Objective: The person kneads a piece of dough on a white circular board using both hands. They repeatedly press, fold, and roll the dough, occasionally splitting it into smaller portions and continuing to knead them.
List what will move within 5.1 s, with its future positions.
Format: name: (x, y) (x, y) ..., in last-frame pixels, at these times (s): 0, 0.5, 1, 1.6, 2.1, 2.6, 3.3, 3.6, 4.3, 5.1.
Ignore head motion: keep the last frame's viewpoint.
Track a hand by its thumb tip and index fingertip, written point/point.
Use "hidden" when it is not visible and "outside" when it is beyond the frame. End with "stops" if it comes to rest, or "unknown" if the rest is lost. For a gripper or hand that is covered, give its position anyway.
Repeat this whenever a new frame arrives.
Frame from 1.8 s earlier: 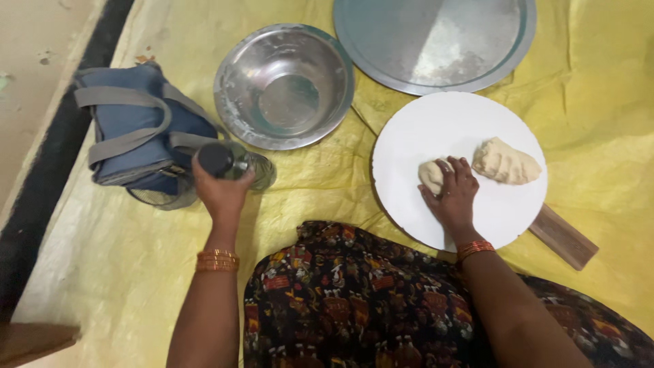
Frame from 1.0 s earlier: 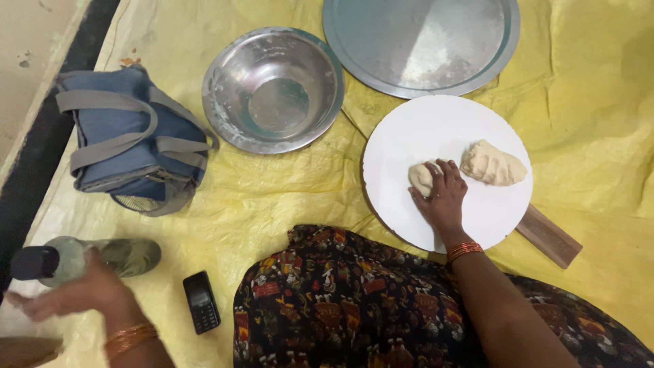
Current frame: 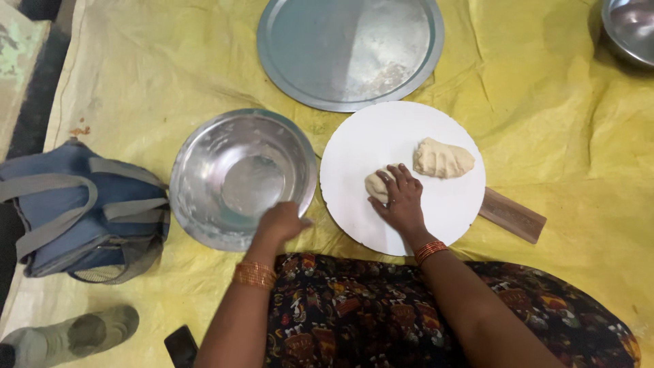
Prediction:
smooth piece of dough: (381, 186) (379, 184) (367, 154) (391, 200) (400, 203) (374, 189) (382, 214) (377, 212) (366, 185) (372, 192)
left hand: (316, 224)/(298, 216) (357, 239)/(352, 206) (353, 259)/(347, 220) (353, 244)/(352, 227) (360, 240)/(359, 219) (363, 258)/(358, 219) (360, 265)/(357, 224) (363, 263)/(358, 224) (360, 270)/(356, 227) (362, 268)/(358, 229)
right hand: (370, 200)/(380, 172) (357, 208)/(371, 169) (346, 151)/(359, 146) (381, 221)/(385, 219) (426, 190)/(433, 180) (350, 185)/(363, 176) (377, 240)/(375, 215) (360, 220)/(362, 200) (346, 193)/(360, 179) (355, 204)/(363, 189)

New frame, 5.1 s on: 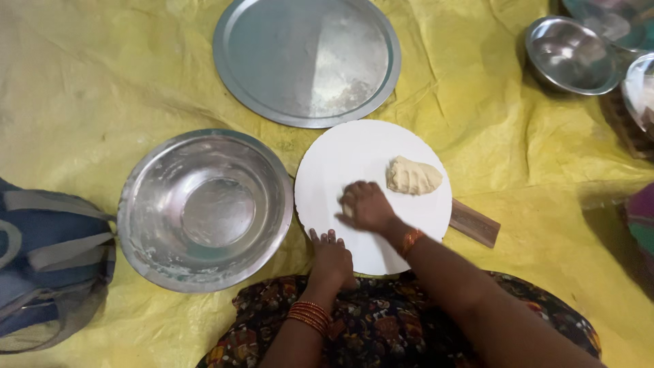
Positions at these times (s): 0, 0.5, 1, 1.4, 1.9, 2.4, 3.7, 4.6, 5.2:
smooth piece of dough: (354, 205) (352, 189) (375, 219) (347, 197) (353, 207) (362, 219) (360, 215) (370, 222) (355, 193)
right hand: (338, 218)/(344, 202) (337, 184)/(347, 176) (379, 213)/(404, 205) (324, 187)/(337, 184) (348, 221)/(352, 202) (345, 228)/(363, 202) (341, 225)/(363, 196) (373, 223)/(375, 220) (346, 194)/(347, 184)

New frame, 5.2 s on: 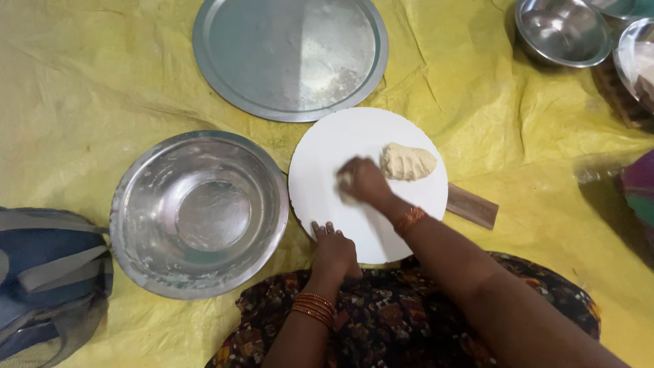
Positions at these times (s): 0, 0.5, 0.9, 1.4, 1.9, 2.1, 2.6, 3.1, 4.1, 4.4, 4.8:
smooth piece of dough: (350, 186) (357, 206) (384, 233) (367, 227) (372, 217) (377, 219) (405, 223) (373, 208) (407, 203) (415, 206) (419, 207)
left hand: (352, 277)/(340, 249) (346, 268)/(340, 263) (373, 231)/(347, 209) (353, 198)/(348, 197) (341, 194)/(347, 199) (363, 201)/(365, 211) (424, 221)/(414, 224) (335, 200)/(334, 195) (388, 228)/(378, 202) (393, 237)/(394, 206) (393, 237)/(403, 208)
right hand: (341, 187)/(341, 177) (345, 202)/(355, 193) (378, 227)/(375, 219) (445, 212)/(389, 207) (378, 219)/(383, 189) (384, 219)/(372, 202) (397, 184)/(394, 203) (415, 165)/(403, 180) (423, 169)/(428, 158) (447, 156)/(452, 145) (461, 150)/(470, 139)

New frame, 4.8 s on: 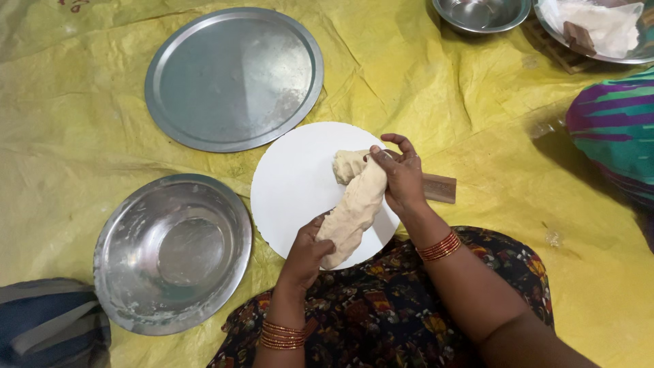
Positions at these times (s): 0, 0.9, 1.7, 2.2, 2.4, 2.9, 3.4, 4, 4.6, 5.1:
smooth piece of dough: (354, 212) (320, 209) (314, 197) (302, 202) (299, 203) (309, 210) (310, 218) (314, 213) (295, 181) (336, 207)
left hand: (334, 246)/(342, 215) (324, 233)/(313, 207) (318, 218)/(301, 198) (317, 238)/(296, 222) (320, 241)/(293, 215) (329, 260)/(304, 231) (312, 259)/(308, 259) (307, 266)/(308, 265) (302, 257)/(301, 263) (311, 262)/(310, 264)
right hand: (374, 150)/(384, 136) (330, 203)/(317, 169) (320, 198)/(320, 167) (362, 182)/(355, 173) (364, 184)/(362, 176) (346, 198)/(345, 186) (282, 216)/(267, 187) (313, 246)/(305, 215) (261, 178)/(277, 175) (335, 210)/(341, 220)

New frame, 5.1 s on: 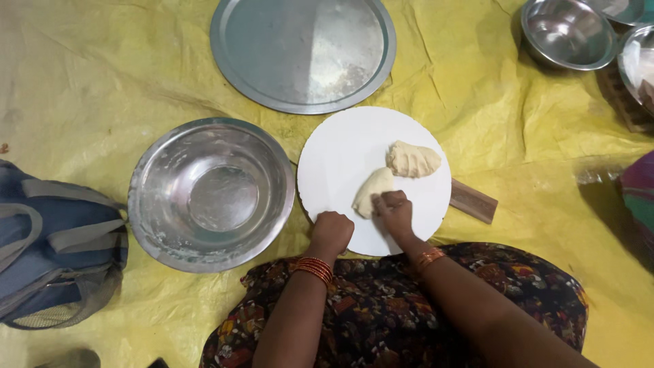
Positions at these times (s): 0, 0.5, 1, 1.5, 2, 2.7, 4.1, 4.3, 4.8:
smooth piece of dough: (373, 191) (346, 171) (345, 173) (374, 199) (347, 163) (367, 221) (340, 166) (344, 168) (377, 204)
left hand: (339, 236)/(338, 238) (332, 237)/(331, 238) (332, 235)/(332, 236) (333, 241)/(331, 237) (334, 233)/(333, 236) (340, 246)/(337, 236) (332, 238)/(324, 221) (333, 236)/(324, 224) (335, 238)/(329, 230)
right hand: (376, 193)/(377, 204) (322, 177)/(332, 158) (328, 179)/(338, 171) (369, 189)/(381, 184) (328, 147)/(341, 147) (354, 221)/(366, 213) (321, 155)/(332, 153) (326, 155)/(337, 153) (383, 191)/(389, 189)

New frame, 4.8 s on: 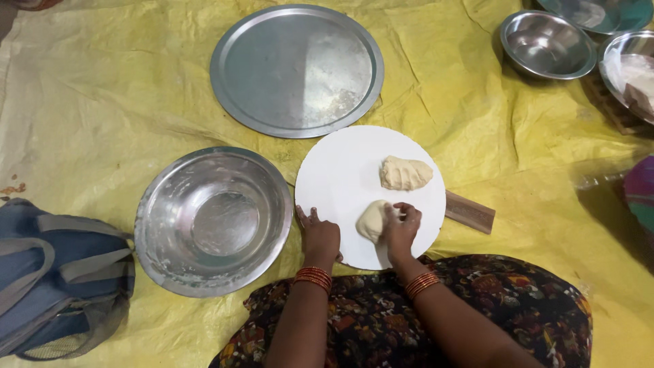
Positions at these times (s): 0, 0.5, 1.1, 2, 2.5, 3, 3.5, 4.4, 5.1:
smooth piece of dough: (374, 221) (348, 188) (357, 205) (335, 181) (368, 225) (345, 206) (354, 206) (349, 194) (364, 216)
left hand: (333, 257)/(326, 249) (334, 254)/(322, 235) (333, 258)/(324, 250) (331, 257)/(319, 245) (330, 265)/(325, 254) (328, 264)/(319, 250) (333, 260)/(326, 249) (332, 268)/(323, 252) (332, 267)/(325, 260)
right hand: (378, 208)/(384, 205) (330, 182)/(339, 178) (351, 210)/(355, 212) (315, 167)/(328, 169) (375, 208)/(380, 217) (323, 201)/(337, 199) (344, 210)/(351, 202) (327, 182)/(342, 181) (361, 220)/(366, 214)

